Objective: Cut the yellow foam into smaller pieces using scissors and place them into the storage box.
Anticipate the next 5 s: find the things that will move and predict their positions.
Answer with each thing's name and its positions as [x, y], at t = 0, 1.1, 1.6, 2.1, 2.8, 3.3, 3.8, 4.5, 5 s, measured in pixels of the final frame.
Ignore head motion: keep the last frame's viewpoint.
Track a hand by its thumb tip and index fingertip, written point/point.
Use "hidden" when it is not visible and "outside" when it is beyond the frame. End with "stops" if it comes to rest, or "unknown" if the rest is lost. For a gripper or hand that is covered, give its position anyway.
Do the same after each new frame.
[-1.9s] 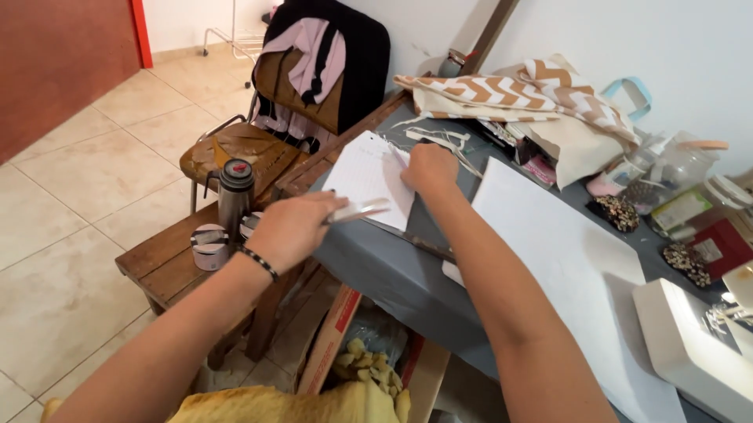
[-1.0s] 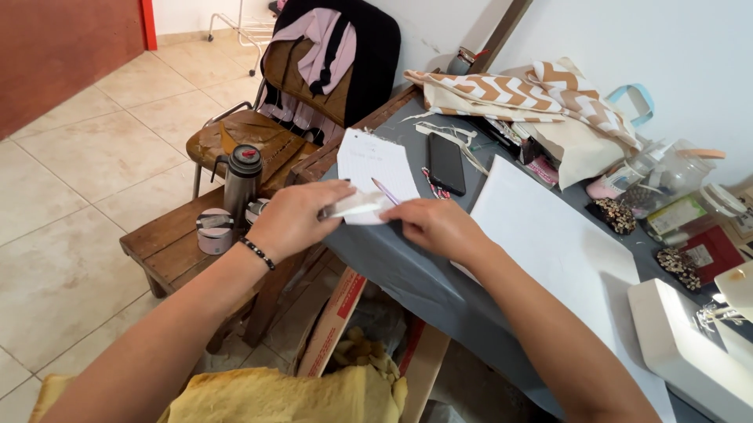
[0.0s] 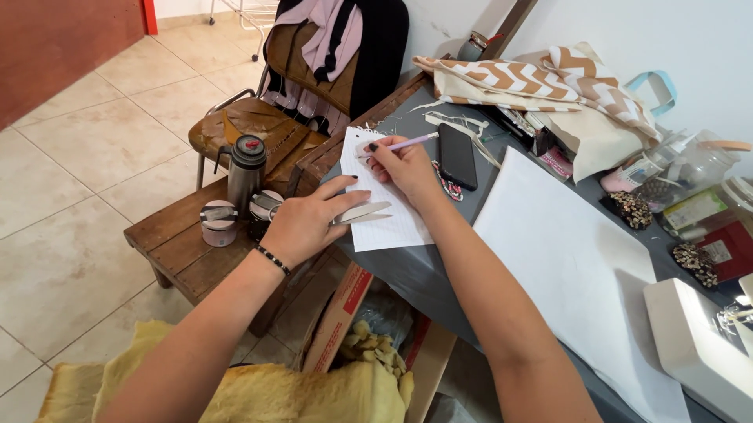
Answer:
lilac pen: [405, 143] [417, 149] [416, 149] [412, 151] [410, 151] [413, 150] stops
right hand: [370, 146]/[368, 150] [384, 153]/[385, 156] [383, 150]/[381, 154] [377, 157]/[378, 159] [378, 157]/[378, 159] [381, 156]/[380, 160] [382, 158]/[382, 160] [387, 159]/[385, 163] [390, 160]/[388, 163]

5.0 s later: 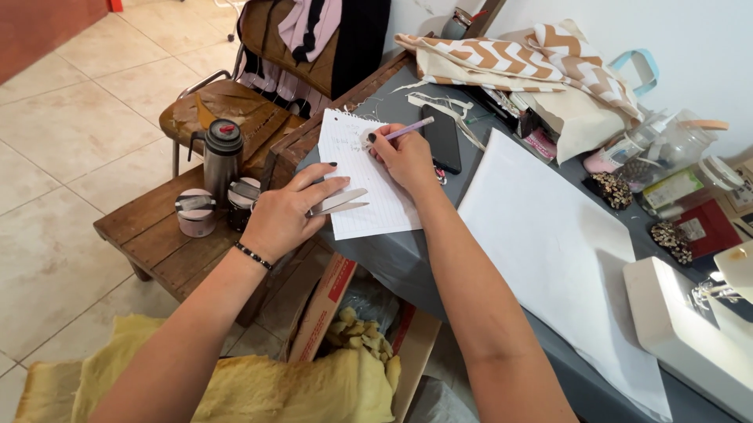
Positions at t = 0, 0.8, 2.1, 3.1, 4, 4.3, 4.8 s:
metal scissors: [331, 203] [336, 200] [438, 395] [386, 393] [367, 371] [365, 367] [378, 372]
lilac pen: [401, 132] [413, 87] hidden hidden hidden hidden hidden
large yellow foam sheet: [245, 391] [245, 391] [202, 366] [191, 393] stops
left hand: [320, 211]/[345, 183] [326, 189]/[334, 191] [360, 343]/[343, 293] [335, 324]/[313, 300] [338, 335]/[323, 311] [342, 330]/[324, 307] [333, 337]/[320, 315]
right hand: [374, 139]/[373, 142] [401, 100]/[416, 131] [417, 421]/[407, 410] [375, 411]/[386, 412] [355, 394]/[360, 406] [353, 393]/[362, 409] [373, 403]/[379, 410]

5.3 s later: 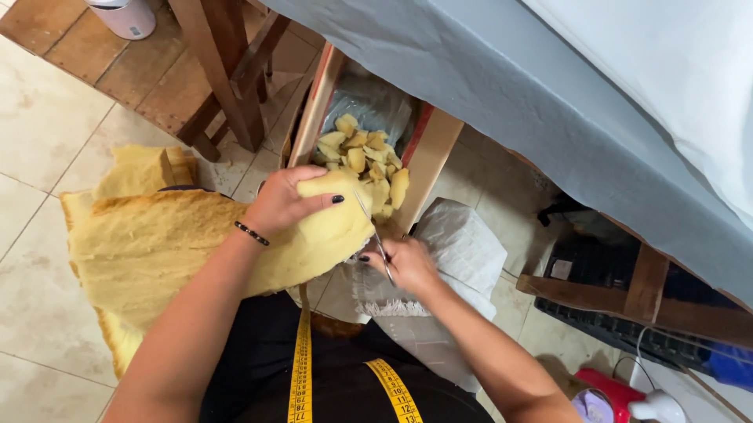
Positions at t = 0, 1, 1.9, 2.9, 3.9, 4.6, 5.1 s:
metal scissors: [376, 235] [401, 234] [410, 235] [435, 243] [395, 235] [407, 241] [388, 234]
large yellow foam sheet: [206, 247] [207, 247] [209, 254] [224, 252] stops
left hand: [337, 199]/[327, 173] [337, 205]/[332, 183] [343, 225]/[343, 193] [346, 239]/[342, 218] [354, 242]/[345, 221] [362, 270]/[357, 178] [356, 241]/[340, 190]
right hand: [366, 259]/[383, 264] [398, 264]/[412, 257] [406, 267]/[419, 252] [423, 263]/[441, 246] [399, 270]/[421, 267] [396, 272]/[416, 255] [382, 258]/[404, 262]

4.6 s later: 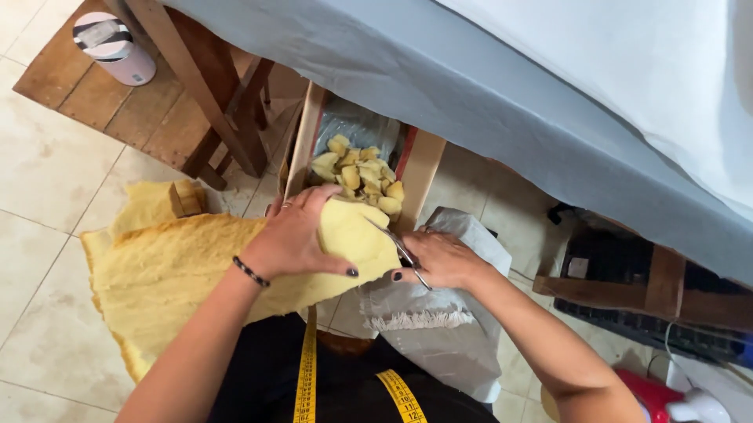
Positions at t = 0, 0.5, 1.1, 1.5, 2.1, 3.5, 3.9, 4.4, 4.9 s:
metal scissors: [401, 248] [384, 242] [413, 219] [401, 208] [413, 235] [396, 239] [399, 251] [400, 250] [423, 249]
large yellow foam sheet: [224, 270] [223, 270] [219, 263] [215, 272] [224, 250] [226, 258] [224, 260] [225, 259] [207, 259]
left hand: [355, 279]/[344, 190] [351, 251]/[333, 204] [335, 221]/[308, 171] [351, 243]/[355, 213] [346, 232]/[334, 230] [358, 251]/[351, 241] [361, 250]/[359, 239] [362, 254]/[353, 247] [346, 243]/[349, 242]
right hand: [392, 279]/[413, 261] [379, 267]/[401, 269] [411, 240]/[392, 246] [368, 220]/[368, 221] [405, 262]/[419, 240] [404, 268]/[415, 233] [400, 282]/[416, 277] [398, 275]/[420, 261] [421, 280]/[426, 246]

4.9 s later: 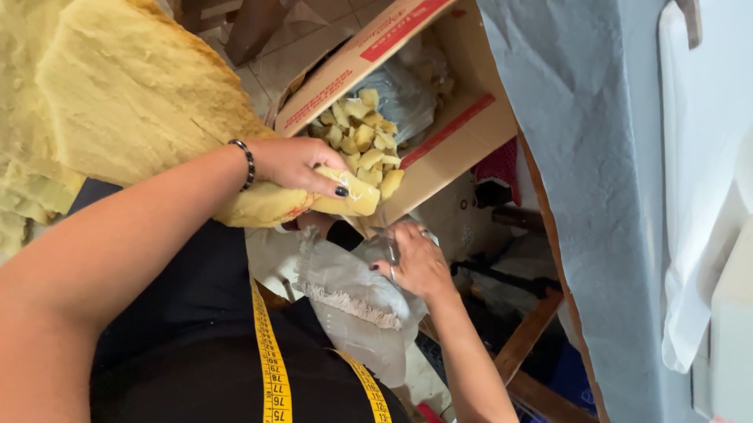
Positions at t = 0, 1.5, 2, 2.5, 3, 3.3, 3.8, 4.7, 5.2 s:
metal scissors: [387, 239] [361, 222] [362, 213] [375, 228] [359, 229] [361, 233] [362, 228] [366, 221] [395, 226]
large yellow foam sheet: [182, 115] [175, 126] [165, 125] [187, 130] [190, 128] [172, 122] [174, 122] [190, 131] [185, 126]
left hand: [346, 195]/[340, 194] [339, 210]/[365, 173] [323, 232]/[353, 152] [336, 191]/[349, 164] [350, 194]/[349, 161] [334, 192]/[330, 178] [335, 185]/[335, 173] [341, 199]/[342, 187] [339, 212]/[333, 182]
right hand: [372, 265]/[388, 238] [336, 242]/[352, 243] [342, 232]/[344, 251] [358, 262]/[380, 245] [344, 248]/[358, 255] [345, 254]/[361, 250] [346, 249]/[357, 255] [356, 249]/[382, 244] [385, 253]/[398, 246]

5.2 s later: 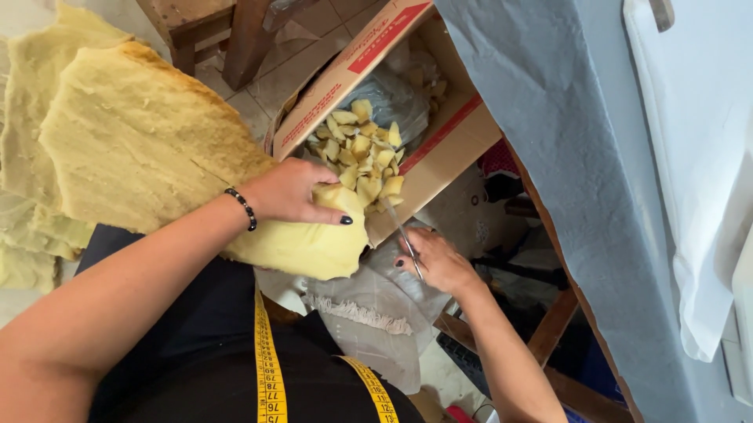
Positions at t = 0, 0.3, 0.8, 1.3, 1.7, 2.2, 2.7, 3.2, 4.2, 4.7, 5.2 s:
metal scissors: [401, 233] [380, 251] [372, 245] [369, 233] [395, 224] [374, 203] [372, 202] [328, 228] [342, 242] [339, 237] [341, 245]
large yellow foam sheet: [188, 159] [189, 160] [187, 161] [193, 162] [178, 158] [182, 152] [185, 163] [162, 208] [171, 231] [165, 226] [164, 228]
left hand: [343, 225]/[336, 195] [342, 234]/[347, 194] [343, 221]/[329, 201] [341, 229]/[328, 206] [336, 212]/[324, 190] [312, 179]/[318, 163] [297, 214]/[321, 180] [307, 211]/[321, 190] [304, 244]/[333, 210] [298, 237]/[328, 190] [300, 251]/[310, 218]
right hand: [393, 260]/[407, 251] [368, 281]/[381, 259] [360, 272]/[376, 275] [359, 257]/[378, 257] [386, 249]/[385, 254] [333, 210]/[334, 215] [342, 214]/[337, 224] [308, 251]/[319, 259] [326, 266]/[320, 265] [320, 263]/[319, 273] [320, 279]/[346, 267]

